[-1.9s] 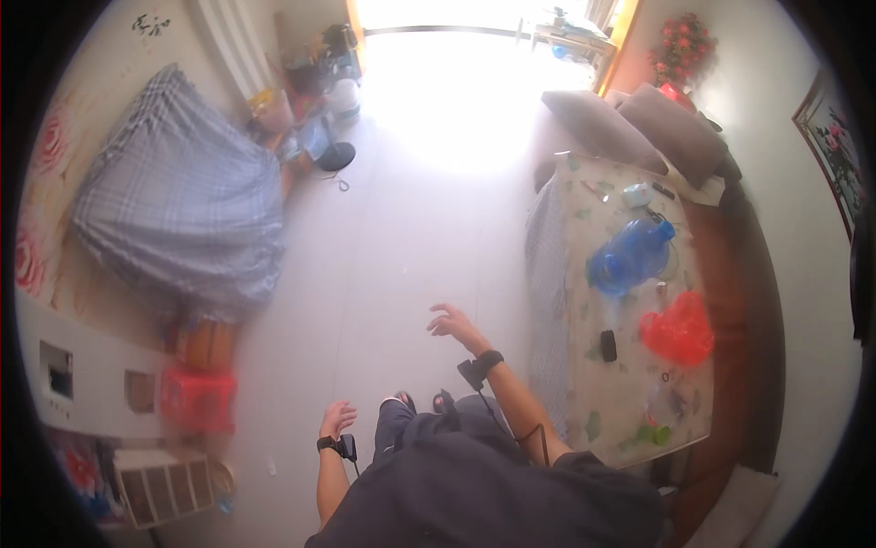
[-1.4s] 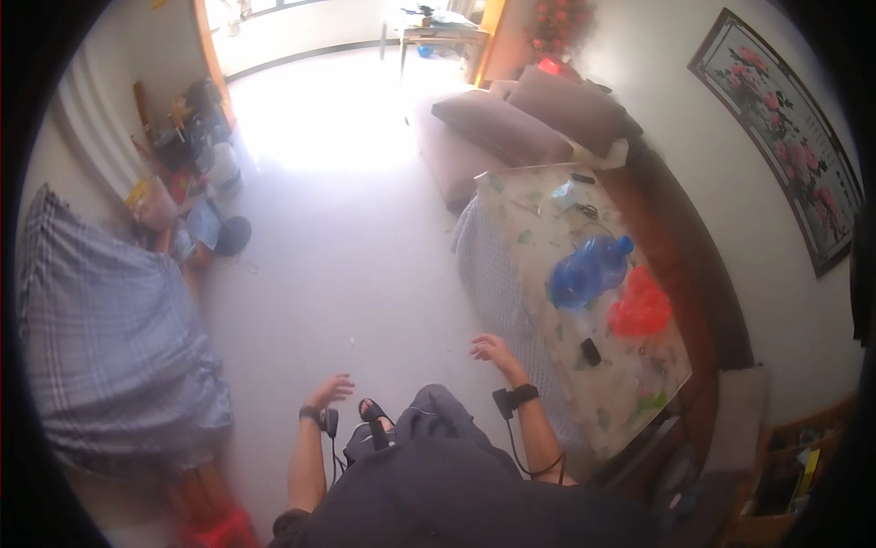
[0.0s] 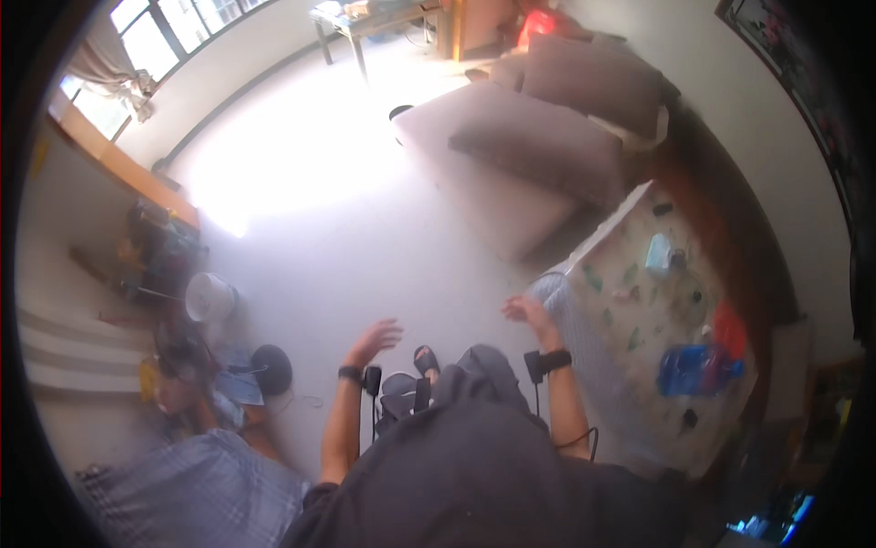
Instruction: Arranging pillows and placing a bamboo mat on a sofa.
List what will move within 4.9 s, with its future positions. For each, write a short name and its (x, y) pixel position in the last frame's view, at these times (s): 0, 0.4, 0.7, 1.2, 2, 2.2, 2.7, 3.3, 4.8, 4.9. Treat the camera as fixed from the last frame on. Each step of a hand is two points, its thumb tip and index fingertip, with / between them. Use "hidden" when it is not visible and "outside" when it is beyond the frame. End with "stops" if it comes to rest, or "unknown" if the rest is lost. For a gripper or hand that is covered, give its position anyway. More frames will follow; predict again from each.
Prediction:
large gray-brown sofa cushion: (542, 147) (542, 147) (542, 147) (542, 147) (518, 134) (522, 126) (521, 107) (544, 158) (499, 136) (503, 138)
left hand: (386, 321)/(396, 316) (392, 224)/(405, 226) (378, 195)/(386, 200) (424, 163)/(426, 164) (456, 160)/(447, 147) (457, 149)/(454, 147) (484, 119)/(489, 123) (534, 172)/(540, 183) (479, 111)/(502, 113) (472, 101)/(499, 101)
right hand: (515, 301)/(506, 301) (492, 243)/(484, 240) (487, 159)/(480, 156) (475, 145)/(469, 143) (464, 158)/(464, 160) (467, 143)/(470, 148) (499, 113)/(504, 117) (468, 174)/(472, 179) (550, 174)/(554, 172) (566, 192)/(569, 187)

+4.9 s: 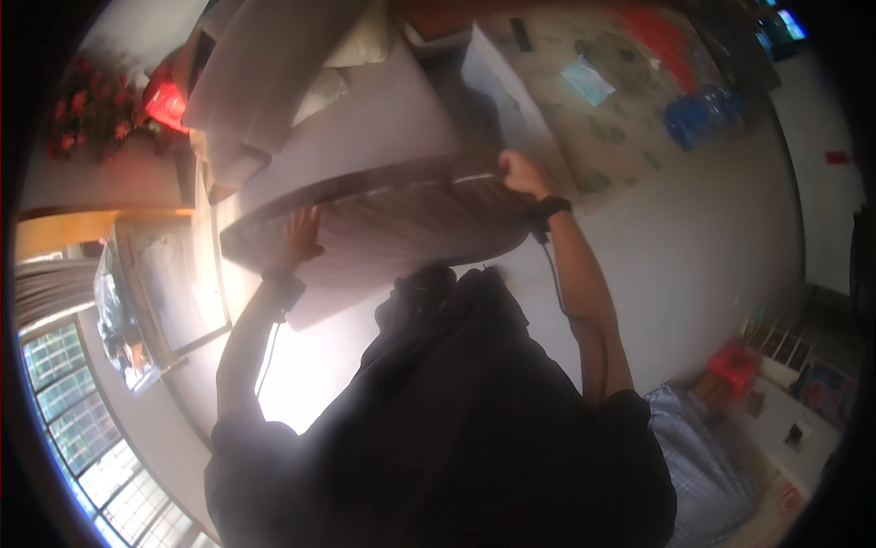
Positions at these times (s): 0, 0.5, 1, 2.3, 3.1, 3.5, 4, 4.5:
large gray-brown sofa cushion: (386, 219) (388, 205) (384, 205) (547, 369) (609, 413) (622, 386) (702, 339) (741, 290)
left hand: (318, 249)/(322, 208) (355, 216)/(345, 169) (362, 219)/(356, 188) (495, 370)/(501, 345) (593, 372)/(595, 371) (597, 358)/(602, 359) (673, 325)/(677, 327) (712, 268)/(718, 267)
right hand: (511, 178)/(503, 168) (523, 160)/(513, 148) (451, 175)/(438, 150) (579, 431)/(578, 417) (587, 468)/(590, 459) (606, 449)/(610, 441) (661, 418)/(662, 409) (732, 349)/(730, 340)

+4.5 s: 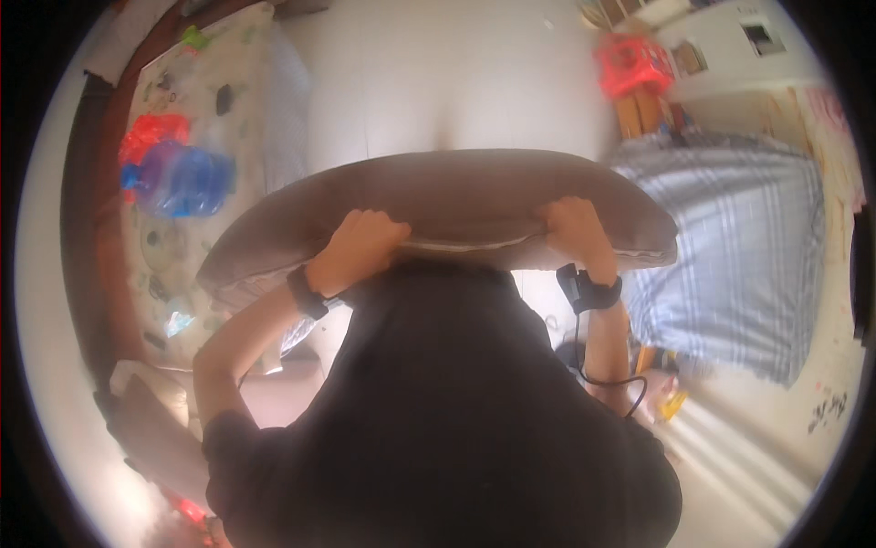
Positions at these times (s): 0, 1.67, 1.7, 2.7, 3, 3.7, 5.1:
large gray-brown sofa cushion: (449, 205) outside outside outside outside outside (155, 34)
left hand: (389, 252)/(393, 241) outside outside outside outside outside (129, 13)/(127, 14)
right hand: (555, 228)/(542, 221) outside outside outside outside unknown

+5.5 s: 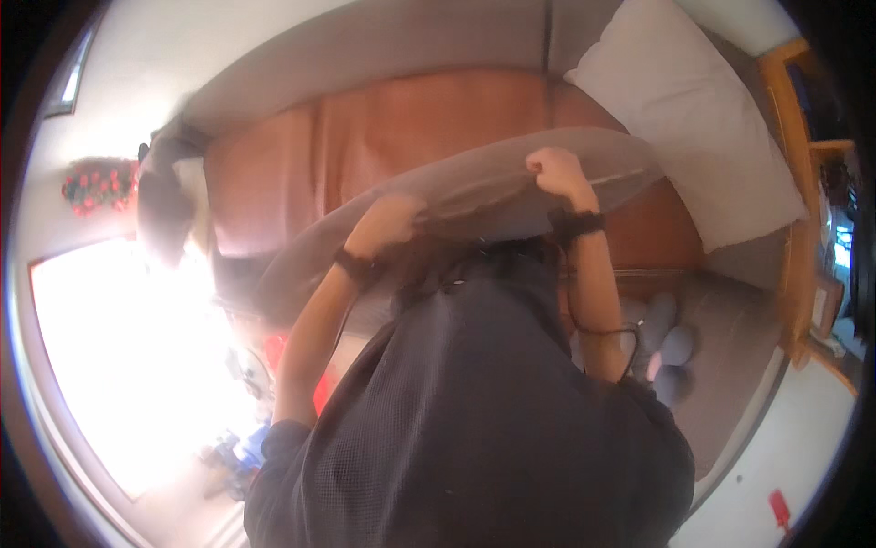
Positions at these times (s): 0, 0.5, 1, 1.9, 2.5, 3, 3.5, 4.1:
large gray-brown sofa cushion: (458, 203) (422, 185) (428, 144) (429, 69) stops
left hand: (411, 229)/(413, 217) (311, 215)/(307, 186) (302, 140)/(301, 127) (406, 183)/(414, 182) (450, 172)/(460, 174) (436, 252)/(443, 252) (410, 352)/(415, 346) (419, 435)/(421, 430)
right hand: (539, 177)/(537, 173) (469, 138)/(464, 136) (498, 78)/(486, 73) (579, 180)/(576, 172) (586, 217)/(580, 213) (570, 239)/(562, 236) (469, 294)/(463, 296) (417, 412)/(416, 411)

